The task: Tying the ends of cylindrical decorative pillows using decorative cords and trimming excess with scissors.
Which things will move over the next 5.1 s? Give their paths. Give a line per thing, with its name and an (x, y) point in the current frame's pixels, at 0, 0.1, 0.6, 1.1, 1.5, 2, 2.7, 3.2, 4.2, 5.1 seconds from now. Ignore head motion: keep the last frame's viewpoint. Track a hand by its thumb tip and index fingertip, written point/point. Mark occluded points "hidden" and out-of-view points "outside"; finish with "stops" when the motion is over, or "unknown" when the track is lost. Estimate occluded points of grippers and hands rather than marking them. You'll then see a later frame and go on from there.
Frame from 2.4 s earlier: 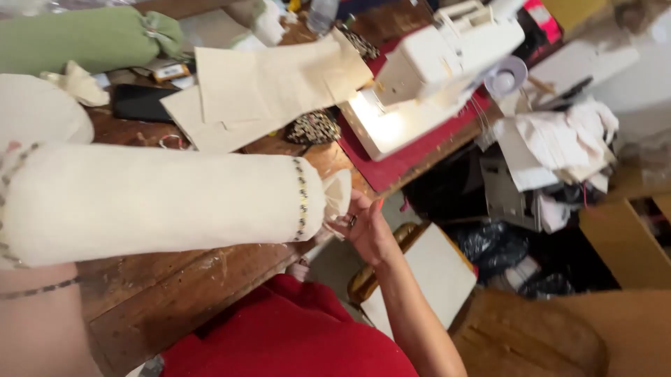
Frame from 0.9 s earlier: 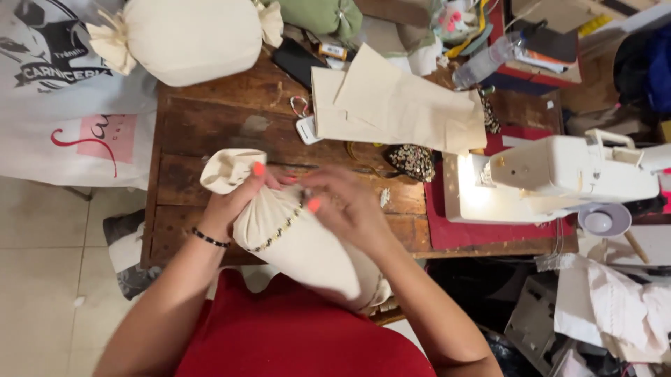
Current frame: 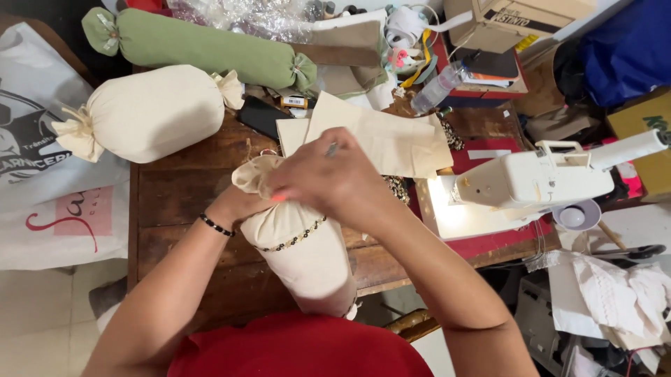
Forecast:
cream bolster pillow with sequin trim: (302, 249) (302, 247) (305, 253) (310, 264) (333, 264) (335, 269) (340, 259) (329, 255) (345, 257) (342, 251)
left hand: (300, 197)/(307, 181) (298, 191)/(304, 182) (304, 212)/(309, 187) (364, 266)/(360, 237) (383, 263)/(376, 236) (379, 263)/(389, 224) (382, 237)/(378, 207) (380, 210)/(369, 198) (370, 232)/(401, 192) (347, 223)/(368, 188)
right hand: (275, 194)/(273, 182) (306, 178)/(314, 124) (318, 237)/(310, 171) (369, 218)/(371, 212) (393, 263)/(380, 229) (390, 209)/(394, 205) (366, 239)/(397, 210) (395, 247)/(386, 260) (398, 222)/(386, 196) (377, 232)/(384, 214)

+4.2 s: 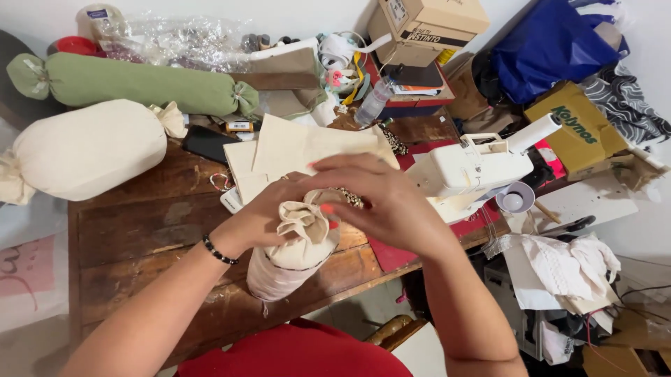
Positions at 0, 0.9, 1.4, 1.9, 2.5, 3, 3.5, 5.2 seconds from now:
cream bolster pillow with sequin trim: (290, 257) (285, 250) (191, 252) (167, 301) (94, 284) (183, 256) (179, 269) hidden
cream fabric pieces: (309, 149) (309, 149) (309, 149) (309, 149) (309, 149) (314, 154) (318, 93) (290, 158)
left hand: (311, 229)/(333, 187) (292, 226)/(308, 191) (122, 209)/(95, 226) (69, 275)/(95, 294) (198, 258)/(208, 262) (270, 255)/(269, 255) (269, 254)/(270, 253) unknown
right hand: (322, 207)/(306, 185) (311, 224)/(315, 207) (391, 231)/(359, 223) (323, 296)/(317, 284) (296, 270)/(294, 264) (299, 186)/(278, 164) (341, 130)/(341, 114) (411, 23)/(413, 32)

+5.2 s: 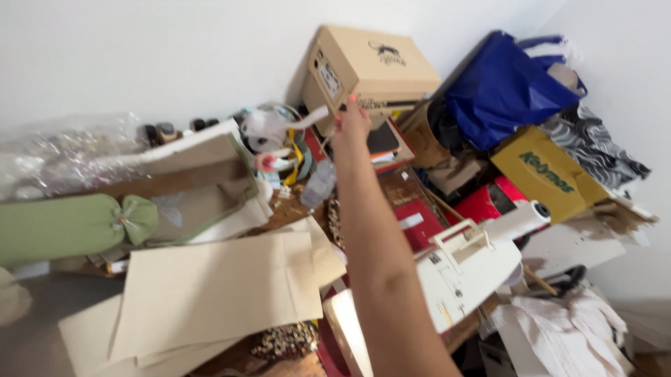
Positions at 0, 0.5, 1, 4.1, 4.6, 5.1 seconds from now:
thin beige cord: (333, 128) (342, 113) (358, 108) hidden hidden hidden
right hand: (352, 96)/(356, 103) (349, 101)/(349, 107) (347, 99)/(361, 107) (386, 366)/(383, 350) outside (457, 298)/(460, 289)

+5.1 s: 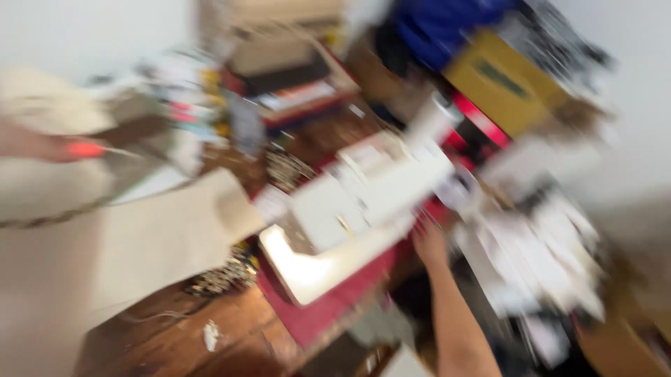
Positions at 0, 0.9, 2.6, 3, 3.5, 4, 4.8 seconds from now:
cream bolster pillow with sequin trim: hidden (6, 299) outside outside outside outside outside
metal scissors: hidden (498, 226) (180, 267) (142, 289) (52, 342) stops
thin beige cord: hidden (142, 67) outside outside outside outside outside
right hand: (415, 229)/(418, 220) (487, 223)/(475, 206) (198, 293)/(189, 283) outside (42, 266)/(49, 267) outside outside

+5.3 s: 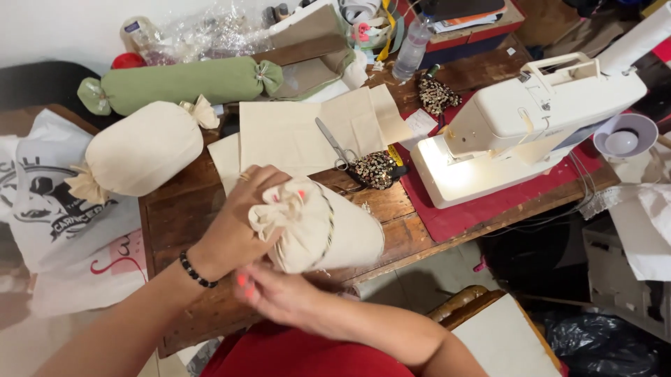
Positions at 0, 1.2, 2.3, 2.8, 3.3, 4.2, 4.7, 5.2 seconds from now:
cream bolster pillow with sequin trim: (325, 228) (304, 216) (300, 225) (299, 213) (304, 212) (315, 224) (346, 174) (236, 219)
thin beige cord: (257, 260) (342, 157) (350, 193) (361, 171) (354, 177) (349, 176) hidden hidden
left hand: (286, 213)/(290, 200) (318, 206)/(343, 171) (318, 182)/(327, 178) (328, 152)/(329, 165) (330, 150)/(323, 166) (351, 143)/(351, 153) (358, 140)/(351, 123) (367, 177)/(356, 163)
right hand: (247, 265)/(241, 274) (348, 159)/(342, 152) (376, 199)/(372, 201) (390, 164)/(372, 174) (370, 184)/(373, 188) (354, 187)/(362, 178) (374, 145)/(375, 151) (363, 173)/(355, 164)

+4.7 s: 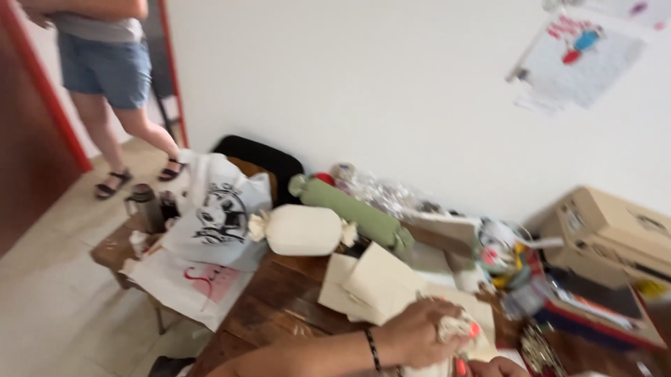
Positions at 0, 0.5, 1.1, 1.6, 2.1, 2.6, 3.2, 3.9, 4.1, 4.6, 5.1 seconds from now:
cream bolster pillow with sequin trim: (440, 356) (333, 323) outside outside outside (322, 368) (315, 359) (318, 363) (321, 364) (319, 361) (317, 356)
left hand: (468, 337)/(463, 321) (452, 374)/(448, 355) outside outside outside outside outside outside outside outside outside
right hand: (461, 353)/(458, 358) (447, 369)/(442, 355) outside outside outside outside outside outside outside outside outside

